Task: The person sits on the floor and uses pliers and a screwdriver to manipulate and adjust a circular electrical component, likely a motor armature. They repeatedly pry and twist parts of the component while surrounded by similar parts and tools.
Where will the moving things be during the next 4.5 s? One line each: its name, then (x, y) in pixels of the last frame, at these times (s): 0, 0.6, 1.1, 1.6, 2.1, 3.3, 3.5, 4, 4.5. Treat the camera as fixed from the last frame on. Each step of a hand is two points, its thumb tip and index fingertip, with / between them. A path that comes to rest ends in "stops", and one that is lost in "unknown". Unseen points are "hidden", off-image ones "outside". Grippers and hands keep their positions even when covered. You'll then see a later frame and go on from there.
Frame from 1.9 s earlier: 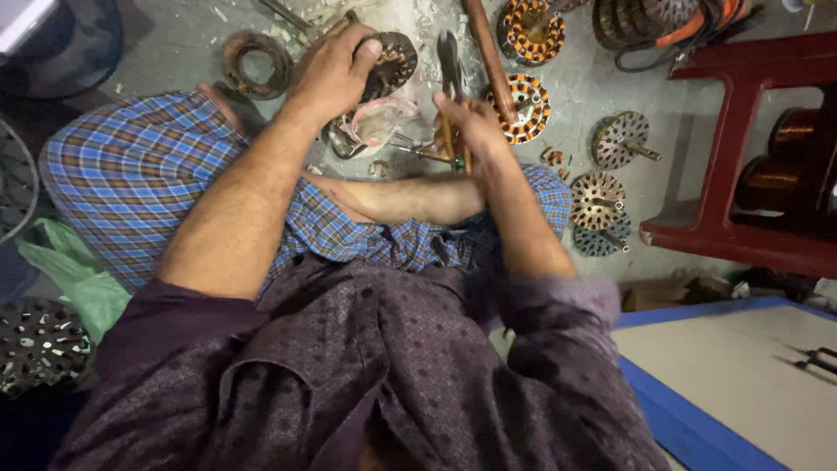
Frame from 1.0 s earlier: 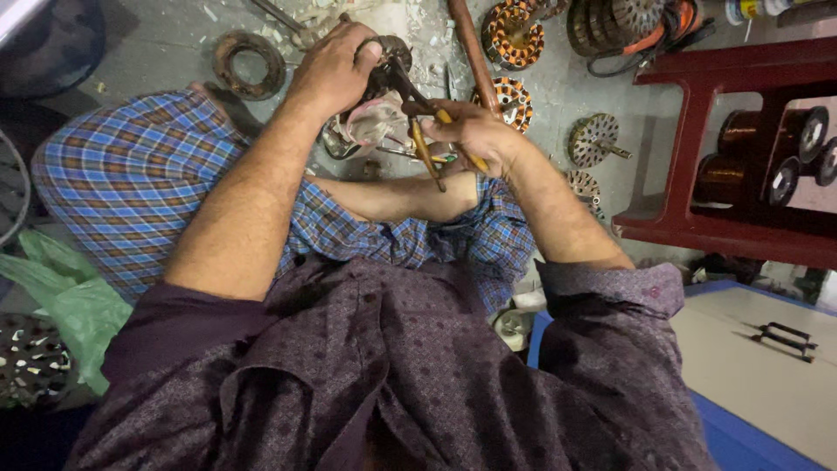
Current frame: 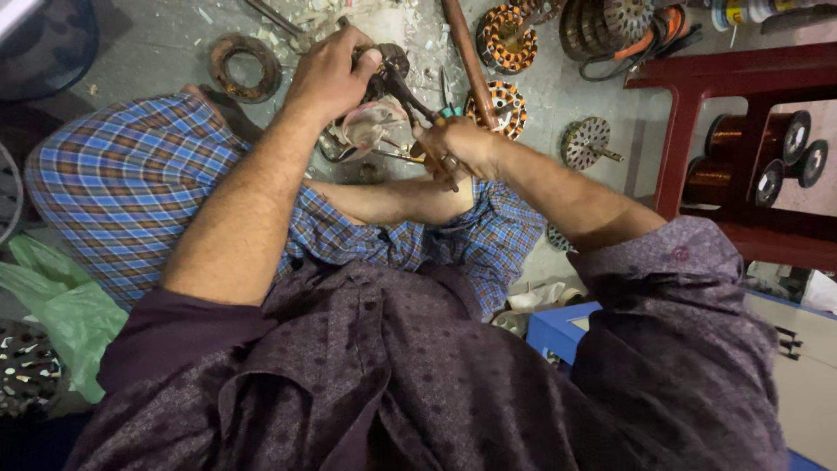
yellow-handled pliers: (420, 111) (426, 105) (433, 102) (433, 97) (428, 101) (434, 107) (433, 104) (438, 101) (431, 107)
left hand: (374, 56)/(363, 46) (378, 80)/(368, 50) (377, 73)/(366, 41) (376, 77)/(368, 49) (376, 74)/(367, 48) (384, 88)/(377, 47) (385, 88)/(380, 54) (384, 86)/(377, 51) (385, 86)/(379, 58)
right hand: (415, 131)/(425, 156) (424, 127)/(452, 126) (436, 136)/(428, 125) (437, 115)/(429, 117) (429, 121)/(443, 135) (443, 132)/(442, 133) (441, 132)/(438, 130) (443, 128)/(451, 119) (436, 143)/(466, 160)

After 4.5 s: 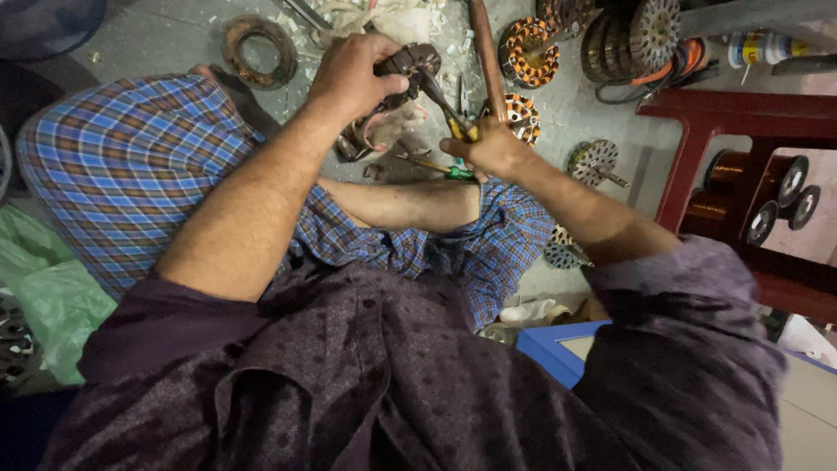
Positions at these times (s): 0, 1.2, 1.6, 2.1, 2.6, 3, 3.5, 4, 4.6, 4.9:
dark slotted motor armature with shaft: (408, 68) (408, 68) (406, 64) (404, 69) (407, 66) (407, 69) (401, 60) (388, 71) (378, 82) (377, 82)
yellow-handled pliers: (446, 110) (490, 123) (450, 116) (446, 111) (451, 101) (448, 111) (440, 108) (421, 116) (417, 113) (416, 111)
left hand: (404, 84)/(400, 55) (401, 92)/(398, 54) (402, 82)/(394, 56) (397, 80)/(398, 53) (399, 77)/(396, 54) (400, 80)/(399, 55) (391, 84)/(394, 44) (376, 86)/(368, 43) (370, 92)/(366, 53) (370, 92)/(364, 52)
right hand: (447, 146)/(475, 166) (497, 137)/(458, 115) (455, 145)/(460, 158) (455, 137)/(451, 129) (451, 129)/(454, 111) (445, 145)/(467, 150) (441, 131)/(457, 137) (423, 137)/(433, 144) (425, 136)/(430, 137) (419, 136)/(434, 136)

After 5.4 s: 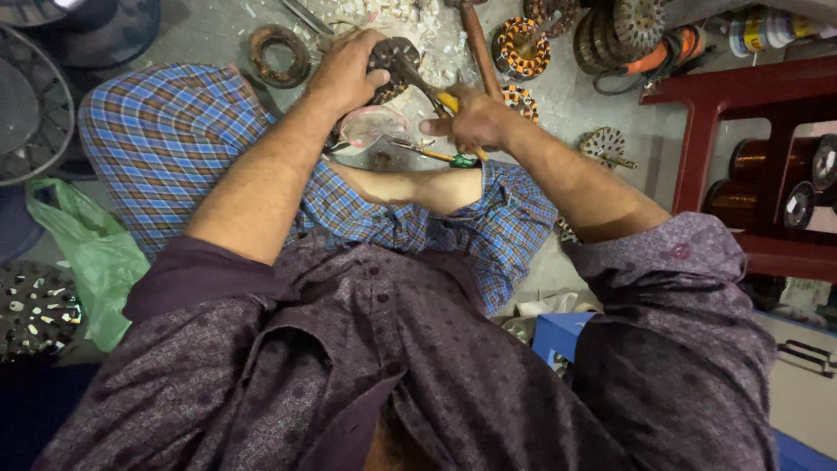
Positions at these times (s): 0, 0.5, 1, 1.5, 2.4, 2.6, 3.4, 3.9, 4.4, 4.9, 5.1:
yellow-handled pliers: (432, 94) (430, 103) (431, 102) (422, 105) (424, 100) (422, 95) (416, 109) (430, 95) (428, 95) (434, 83) (433, 89)
left hand: (386, 77)/(383, 44) (392, 81)/(384, 43) (385, 64)/(380, 22) (378, 80)/(371, 47) (382, 80)/(376, 46) (381, 80)/(377, 45) (384, 77)/(378, 37) (385, 81)/(374, 43) stops
right hand: (422, 128)/(442, 105) (428, 135)/(444, 133) (423, 120)/(451, 129) (421, 128)/(427, 135) (426, 120)/(422, 111) (424, 113)/(432, 112) (412, 133)/(427, 135) (433, 118)/(437, 122) (433, 120)/(443, 125) (445, 103)/(450, 99) (432, 107)/(457, 136)

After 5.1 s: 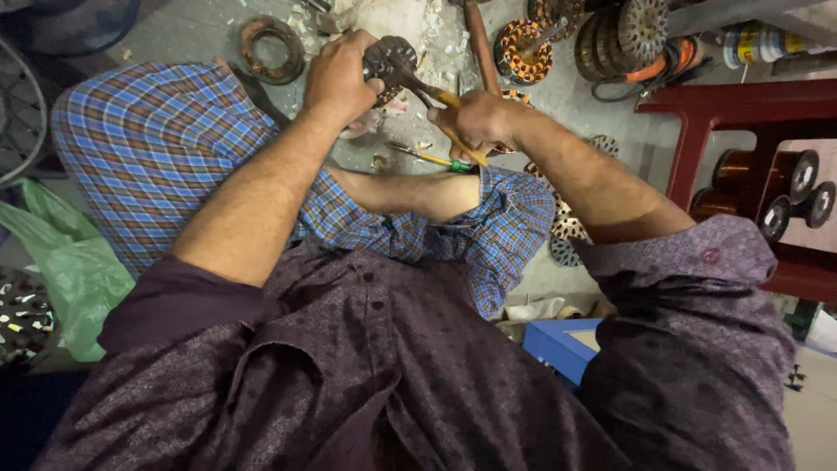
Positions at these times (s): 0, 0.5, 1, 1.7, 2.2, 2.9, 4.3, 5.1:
dark slotted motor armature with shaft: (388, 67) (389, 68) (380, 55) (384, 65) (384, 66) (383, 65) (369, 36) (351, 32)
yellow-handled pliers: (430, 96) (418, 109) (431, 109) (422, 94) (423, 94) (421, 101) (416, 122) (432, 101)
left hand: (379, 84)/(371, 47) (382, 84)/(374, 42) (375, 71)/(366, 40) (376, 81)/(368, 52) (375, 83)/(367, 49) (374, 83)/(365, 52) (363, 53)/(343, 15) (342, 21)/outside
right hand: (428, 114)/(453, 144) (415, 139)/(429, 135) (438, 137)/(433, 139) (429, 118)/(421, 117) (430, 118)/(430, 116) (417, 129)/(436, 119) (426, 151)/(415, 142) (438, 125)/(433, 117)

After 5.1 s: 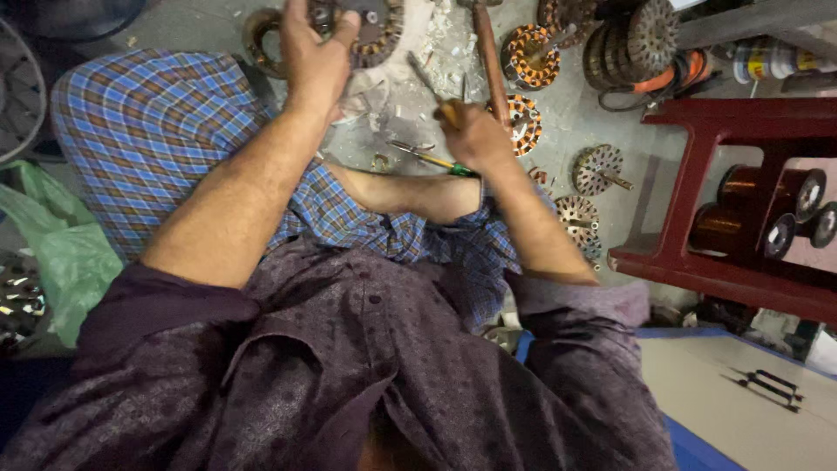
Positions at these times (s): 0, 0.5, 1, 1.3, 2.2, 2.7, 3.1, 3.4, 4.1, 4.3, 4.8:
dark slotted motor armature with shaft: (362, 24) (349, 23) (384, 37) (420, 68) (381, 32) (407, 48) (423, 73) (424, 69) (451, 63) (445, 67) (447, 72)
yellow-handled pliers: (438, 98) (400, 117) (400, 120) (402, 119) (409, 117) stops
left hand: (354, 13)/outside (342, 22)/outside (389, 49)/outside (414, 87)/(422, 43) (402, 49)/(372, 11) (373, 83)/(366, 51) (366, 77)/(375, 63) (370, 79)/(375, 73) (390, 74)/(394, 53) (410, 95)/(412, 61) (419, 86)/(423, 69)
right hand: (442, 122)/(437, 115) (400, 127)/(405, 119) (403, 137)/(402, 111) (400, 139)/(400, 116) (387, 116)/(434, 54) (380, 84)/(423, 5) (393, 105)/(454, 49) (405, 99)/(458, 49) (460, 91)/(489, 46) (458, 92)/(479, 48) (452, 88)/(475, 50)

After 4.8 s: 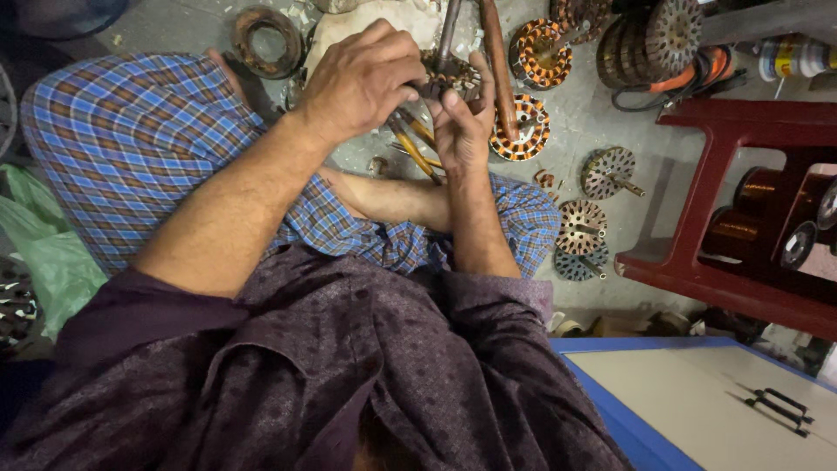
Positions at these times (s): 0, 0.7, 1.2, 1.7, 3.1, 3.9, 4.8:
dark slotted motor armature with shaft: (442, 79) (388, 22) (382, 37) (380, 38) (381, 44) (376, 37) (384, 37)
yellow-handled pliers: (405, 130) (405, 130) (405, 130) (395, 127) (422, 99) (402, 96) (409, 92)
left hand: (412, 95)/(415, 78) (337, 63)/(336, 45) (372, 56)/(361, 7) (377, 47)/(361, 9) (366, 58)/(374, 15) (369, 48)/outside (373, 53)/(375, 8)
right hand: (448, 95)/(473, 52) (350, 39)/outside (381, 82)/(424, 15) (395, 146)/(412, 144) (426, 121)/(416, 102) (392, 128)/(405, 129) (416, 115)/(408, 96)

